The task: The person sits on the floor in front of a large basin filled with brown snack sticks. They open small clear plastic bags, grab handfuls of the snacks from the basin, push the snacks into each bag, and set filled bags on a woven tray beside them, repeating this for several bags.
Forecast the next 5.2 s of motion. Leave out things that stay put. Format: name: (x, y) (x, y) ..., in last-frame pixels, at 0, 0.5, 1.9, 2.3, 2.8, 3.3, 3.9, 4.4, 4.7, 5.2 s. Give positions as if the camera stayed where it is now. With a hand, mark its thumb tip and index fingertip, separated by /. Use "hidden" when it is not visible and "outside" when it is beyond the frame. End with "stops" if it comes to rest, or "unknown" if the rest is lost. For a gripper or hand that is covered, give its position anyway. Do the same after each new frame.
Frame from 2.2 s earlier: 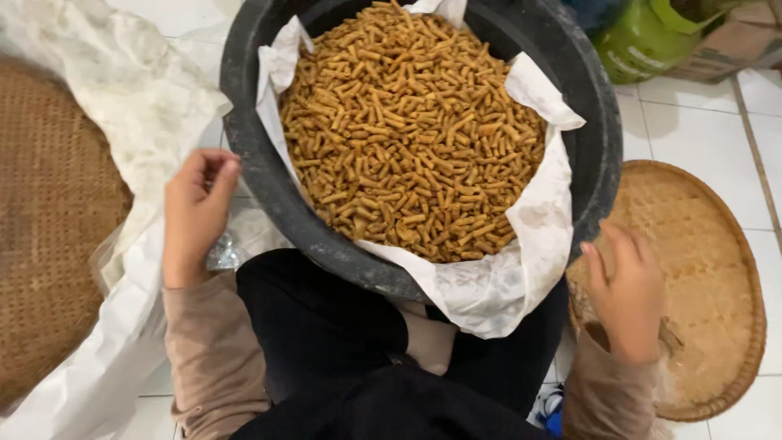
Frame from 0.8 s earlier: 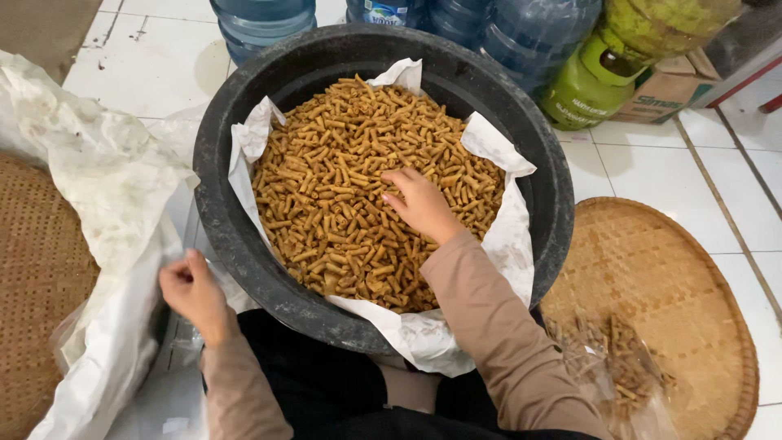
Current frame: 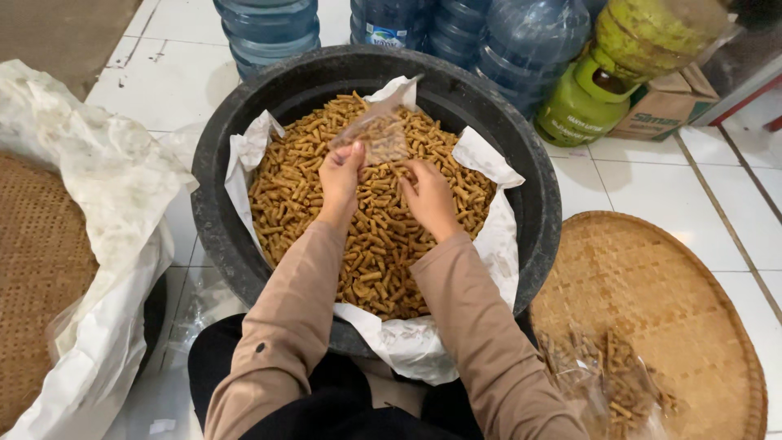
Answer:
small clear plastic bag: (376, 130) (341, 126) (365, 135) (415, 160) (401, 192) (311, 145) (347, 144) (353, 146) (365, 161) (393, 183)
handful of brown snack sticks: hidden hidden hidden hidden hidden hidden hidden (394, 220) (450, 165) (463, 172)
left hand: (361, 132)/(363, 140) (376, 152)/(380, 155) (350, 144)/(377, 143) (395, 166)/(426, 165) (405, 165)/(400, 151) (245, 138)/(264, 142) (282, 145)/(314, 141) (284, 147)/(313, 150) (311, 148)/(306, 178) (343, 169)/(338, 186)
right hand: (400, 180)/(405, 164) (407, 171)/(411, 157) (367, 198)/(354, 166) (406, 172)/(421, 131) (400, 165)/(393, 145) (386, 204)/(403, 183) (368, 267)/(361, 220) (390, 235)/(385, 208) (445, 167)/(454, 147) (478, 147)/(481, 143)

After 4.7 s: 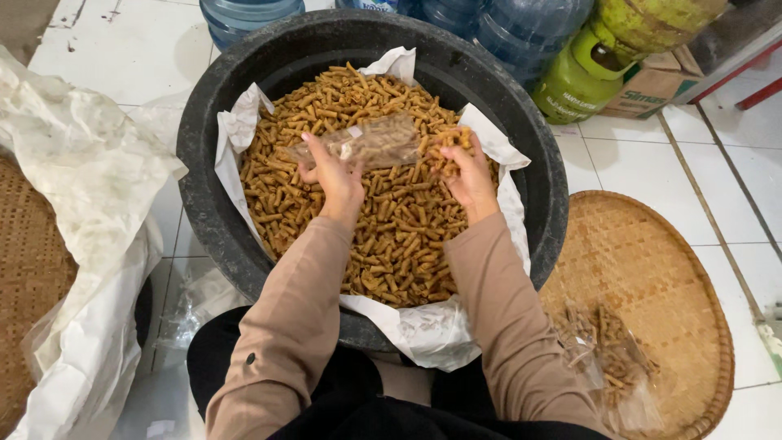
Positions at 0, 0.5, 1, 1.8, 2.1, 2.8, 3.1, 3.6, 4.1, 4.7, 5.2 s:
small clear plastic bag: (360, 143) (390, 166) (402, 168) (352, 125) (355, 126) (362, 131) (385, 153) (406, 167) (350, 131) (367, 149) (384, 154)
handful of brown snack sticks: (450, 147) (465, 154) (459, 155) hidden hidden hidden hidden hidden hidden hidden hidden
handful of brown snack sticks: hidden hidden hidden hidden hidden (427, 186) (485, 143) (458, 152) hidden hidden hidden
left hand: (304, 129)/(295, 161) (339, 152)/(330, 170) (341, 167)/(352, 172) (280, 155)/(323, 129) (283, 150)/(321, 124) (288, 149)/(314, 134) (325, 150)/(329, 163) (335, 169)/(347, 170) (300, 148)/(346, 122) (341, 129)/(359, 121) (375, 138)/(386, 140)
right hand: (445, 149)/(454, 128) (482, 129)/(485, 125) (484, 129)/(496, 104) (402, 267)/(396, 204) (411, 265)/(391, 208) (420, 201)/(418, 188) (488, 135)/(493, 122) (484, 123)/(481, 106) (442, 144)/(445, 139) (416, 185)/(412, 175) (397, 192)/(395, 169)

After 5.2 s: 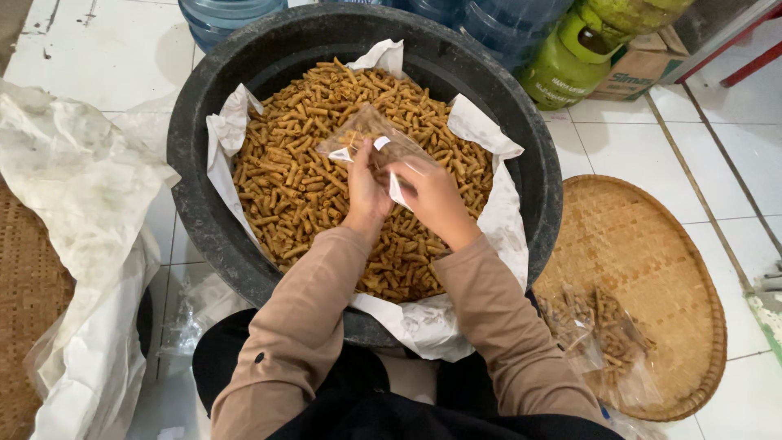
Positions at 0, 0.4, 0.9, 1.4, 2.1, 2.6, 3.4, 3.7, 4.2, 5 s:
small clear plastic bag: (376, 149) (374, 157) (514, 212) (581, 332) hidden hidden hidden hidden hidden hidden
small clear plastic bag: hidden hidden hidden hidden hidden hidden (335, 204) (412, 190) (375, 167) (376, 131)
left hand: (366, 134)/(378, 135) (347, 136)/(362, 138) (435, 204)/(435, 201) (335, 178)/(331, 153) (212, 233)/(207, 247) (242, 253)/(230, 253) (322, 193)/(318, 185) (401, 180)/(387, 178) (422, 244)/(387, 180) (394, 206)/(365, 169)
right hand: (392, 188)/(388, 164) (445, 190)/(439, 173) (518, 258)/(533, 205) (574, 336)/(578, 300) (429, 233)/(420, 194) (366, 211)/(360, 196) (428, 129)/(444, 89) (507, 105)/(536, 74) (424, 202)/(412, 187) (378, 221)/(358, 179)

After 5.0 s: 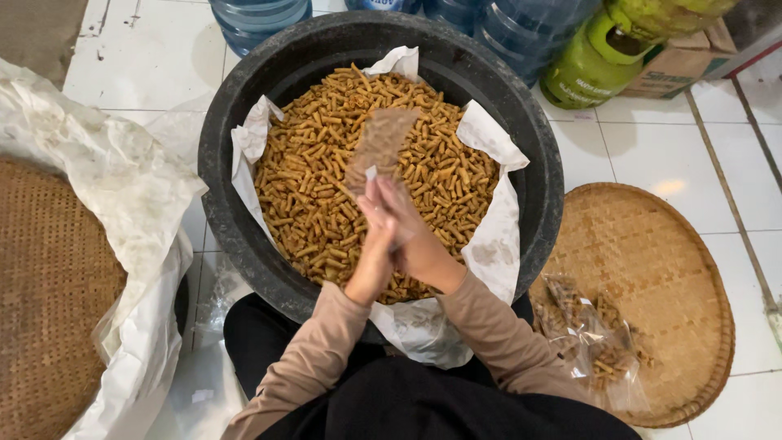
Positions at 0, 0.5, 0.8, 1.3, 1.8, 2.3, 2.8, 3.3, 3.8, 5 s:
small clear plastic bag: (380, 153) (403, 143) (327, 154) (358, 173) (362, 166) (348, 166) (361, 164) (364, 163) (369, 167) (391, 171)
handful of brown snack sticks: hidden hidden hidden hidden (445, 192) (378, 137) hidden hidden hidden hidden
handful of brown snack sticks: hidden hidden hidden hidden hidden hidden hidden (447, 212) (415, 129) hidden
left hand: (391, 226)/(372, 184) (430, 196)/(416, 145) (304, 128)/(270, 112) (311, 155)/(328, 150) (315, 167)/(337, 160) (311, 177)/(339, 159) (321, 177)/(345, 164) (322, 177)/(349, 163) (320, 179)/(348, 156) (362, 172)/(392, 164)
right hand: (381, 234)/(361, 199) (399, 183)/(384, 141) (375, 221)/(355, 189) (414, 292)/(383, 265) (442, 210)/(437, 195) (352, 156)/(364, 134) (427, 273)/(419, 224) (444, 229)/(440, 217) (394, 149)/(399, 119) (419, 218)/(410, 177)

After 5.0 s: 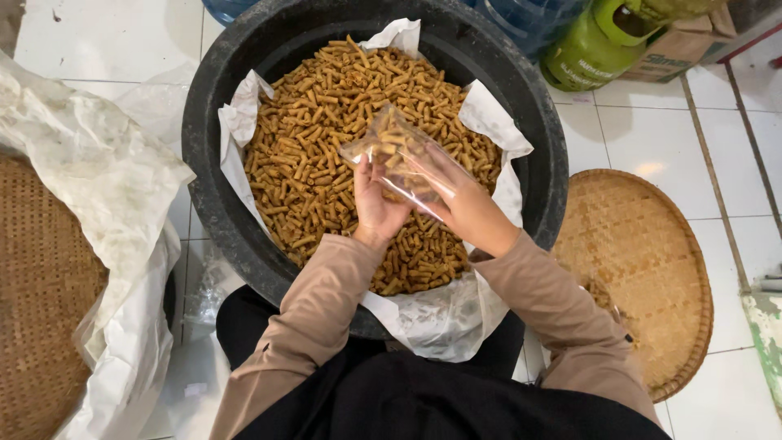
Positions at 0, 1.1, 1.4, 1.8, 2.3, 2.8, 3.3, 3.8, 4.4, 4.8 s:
small clear plastic bag: (403, 161) (578, 313) (591, 301) stops
small clear plastic bag: hidden hidden hidden hidden (196, 274) (290, 123) (443, 154) (426, 203) (372, 119) (393, 149)
bunch of clear plastic bags: hidden hidden hidden hidden (187, 267) (313, 139) (323, 154) stops
left hand: (360, 157)/(392, 148) (294, 210)/(281, 190) (194, 275)/(201, 285) (213, 269)/(208, 269) (173, 324)/(174, 346) (241, 117)/(238, 111) (423, 205)/(415, 185) (418, 202)/(422, 189) (386, 153)/(372, 147) (412, 192)/(378, 144)
right hand: (423, 207)/(415, 164) (583, 310)/(596, 297) (615, 307)/(632, 297) (556, 242)/(571, 213) (473, 230)/(475, 198) (483, 246)/(484, 215) (483, 124)/(448, 134) (447, 142)/(473, 104) (410, 203)/(400, 171) (445, 201)/(434, 164)

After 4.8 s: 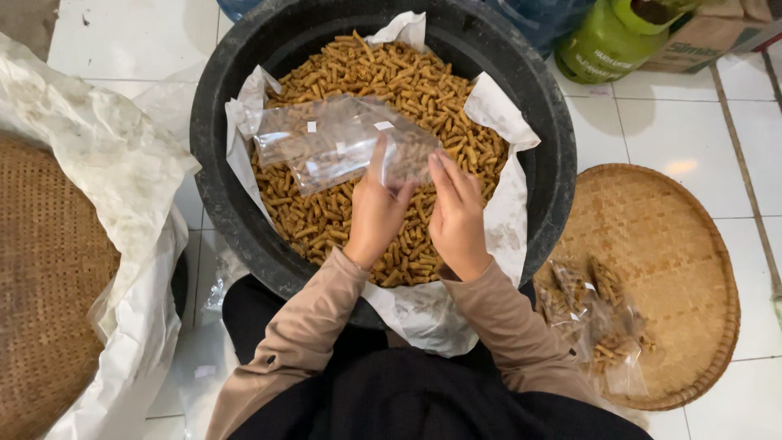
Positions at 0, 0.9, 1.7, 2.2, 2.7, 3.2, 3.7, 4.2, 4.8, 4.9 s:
small clear plastic bag: (391, 141) (394, 195) (273, 134) (262, 153) (294, 148) (411, 152) (413, 167) (398, 169) (408, 165) (408, 164)
flat round fried snack piece: hidden hidden hidden (324, 234) (304, 231) (284, 227) stops
handful of brown snack sticks: hidden hidden hidden hidden hidden hidden (488, 155) (442, 137) hidden hidden
left hand: (411, 185)/(376, 136) (366, 184)/(341, 117) (194, 142)/(187, 111) (173, 156)/(171, 126) (225, 138)/(236, 121) (349, 139)/(365, 137) (357, 163)/(381, 153) (348, 172)/(376, 159) stops
right hand: (442, 194)/(430, 155) (368, 220)/(369, 162) (331, 265)/(320, 263) (334, 239)/(339, 224) (350, 263)/(333, 247) (402, 266)/(397, 258) (480, 173)/(472, 161) (437, 153)/(415, 124) (446, 274)/(423, 229) (448, 273)/(424, 233)

